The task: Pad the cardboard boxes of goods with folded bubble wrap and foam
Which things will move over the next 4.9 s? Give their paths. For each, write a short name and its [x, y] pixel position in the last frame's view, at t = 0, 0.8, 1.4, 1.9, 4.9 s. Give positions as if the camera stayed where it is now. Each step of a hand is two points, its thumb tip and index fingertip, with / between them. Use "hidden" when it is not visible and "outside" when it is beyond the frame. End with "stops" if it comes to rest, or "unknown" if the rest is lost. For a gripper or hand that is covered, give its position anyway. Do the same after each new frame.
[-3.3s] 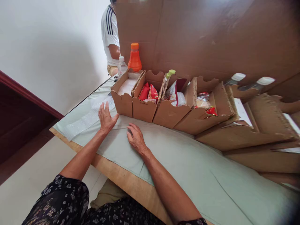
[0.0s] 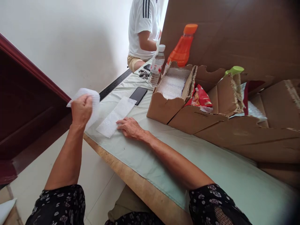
long white bubble wrap sheet: hidden [120, 114] [120, 117] [150, 126] [150, 126]
right hand: [122, 130]/[118, 133] [125, 132]/[122, 132] [125, 131]/[122, 130] [235, 201]/[235, 183] unknown

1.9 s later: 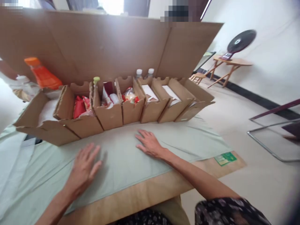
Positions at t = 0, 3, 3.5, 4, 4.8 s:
small folded bubble wrap piece: hidden [150, 138] [150, 144] [155, 152] [140, 155]
small white bubble wrap piece: hidden hidden hidden [184, 96] [135, 150]
left hand: [94, 162]/[95, 148] [153, 141]/[152, 138] [154, 146]/[154, 145] [156, 150]/[157, 149] [142, 153]/[131, 136]

